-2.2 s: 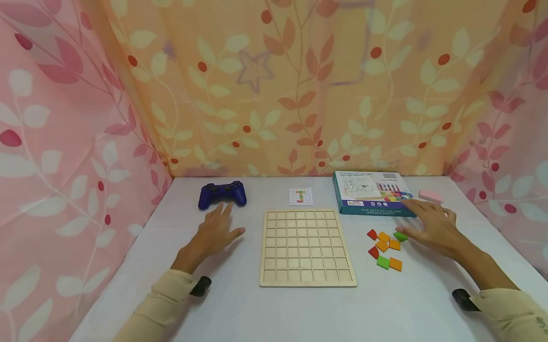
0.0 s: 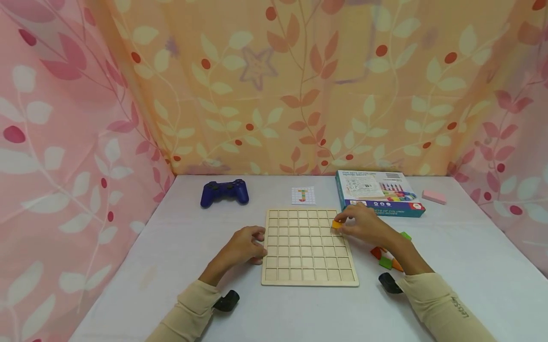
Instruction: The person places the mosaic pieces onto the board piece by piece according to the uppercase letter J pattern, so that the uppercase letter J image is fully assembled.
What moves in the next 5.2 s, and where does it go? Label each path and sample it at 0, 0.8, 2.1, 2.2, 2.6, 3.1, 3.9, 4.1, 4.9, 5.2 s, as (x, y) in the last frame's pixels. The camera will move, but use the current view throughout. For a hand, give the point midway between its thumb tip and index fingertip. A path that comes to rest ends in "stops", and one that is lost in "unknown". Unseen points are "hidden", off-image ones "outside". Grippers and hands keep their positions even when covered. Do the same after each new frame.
orange square tile: (337, 225) (300, 221) (293, 222) stops
orange square tile: (385, 246) (385, 246) (385, 246) (385, 246) (385, 246) (385, 246) (385, 246) (386, 247) (370, 237) (353, 232)
right hand: (336, 228) (298, 224) (295, 224) (298, 224) (322, 228) (361, 237) (385, 250) (386, 251) (368, 242) (352, 236)

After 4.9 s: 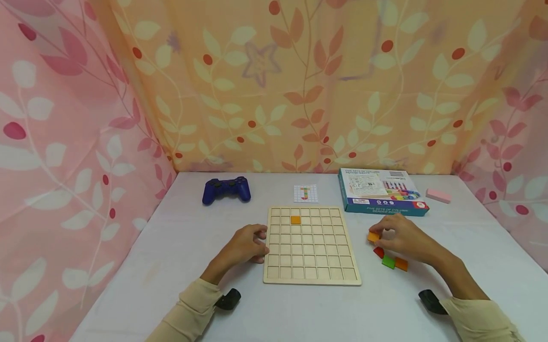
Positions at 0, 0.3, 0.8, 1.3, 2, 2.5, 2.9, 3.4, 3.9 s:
orange square tile: (373, 237) (356, 231) (333, 226) (318, 221) stops
right hand: (371, 241) (355, 235) (331, 228) (317, 223) (316, 222) (328, 223) (352, 229) (385, 235) (405, 239)

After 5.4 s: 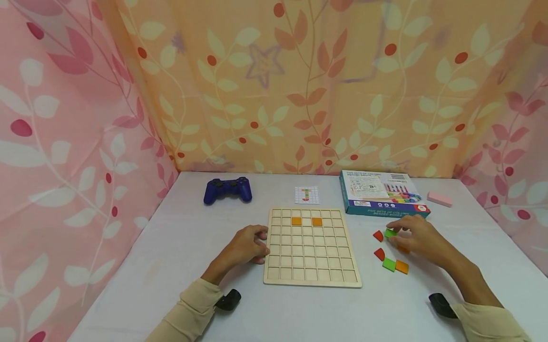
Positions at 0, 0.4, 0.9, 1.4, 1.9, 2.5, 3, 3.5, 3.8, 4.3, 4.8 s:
green square tile: (390, 233) (359, 229) (328, 225) (310, 223) stops
right hand: (388, 238) (356, 234) (326, 228) (308, 226) (304, 223) (304, 223) (309, 222) (334, 224) (358, 232) (392, 245) (406, 250)

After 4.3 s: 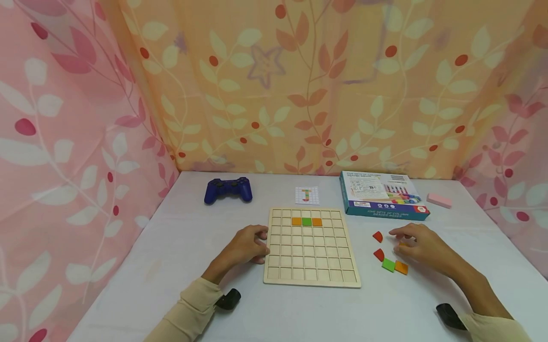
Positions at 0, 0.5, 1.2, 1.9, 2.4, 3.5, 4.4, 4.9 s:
orange square tile: hidden (403, 247) (402, 247) (376, 237) (356, 232) (316, 229) (308, 230) (307, 231)
right hand: (391, 246) (405, 251) (402, 252) (373, 241) (355, 235) (315, 230) (307, 232) (314, 232)

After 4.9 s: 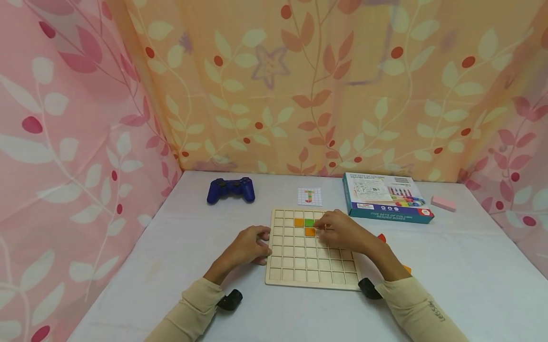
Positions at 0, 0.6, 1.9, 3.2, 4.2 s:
green square tile: (392, 268) (392, 268) (393, 264) (333, 243) (311, 241)
right hand: (316, 234) (352, 245) (391, 269) (331, 245) (310, 243)

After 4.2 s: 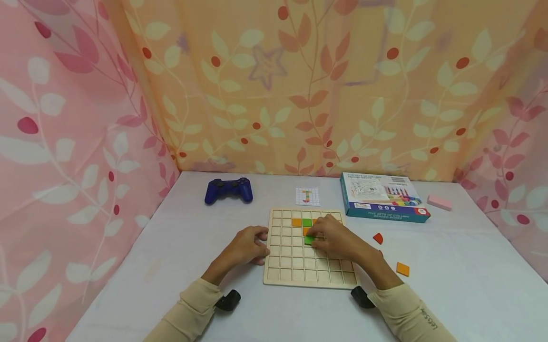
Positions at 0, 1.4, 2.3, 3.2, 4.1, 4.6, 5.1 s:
orange square tile: (402, 269) (402, 269) (402, 269) (403, 269) (376, 257) (342, 251) (319, 248)
right hand: (308, 242) (333, 241) (391, 269) (402, 270) (373, 262) (340, 255) (316, 252)

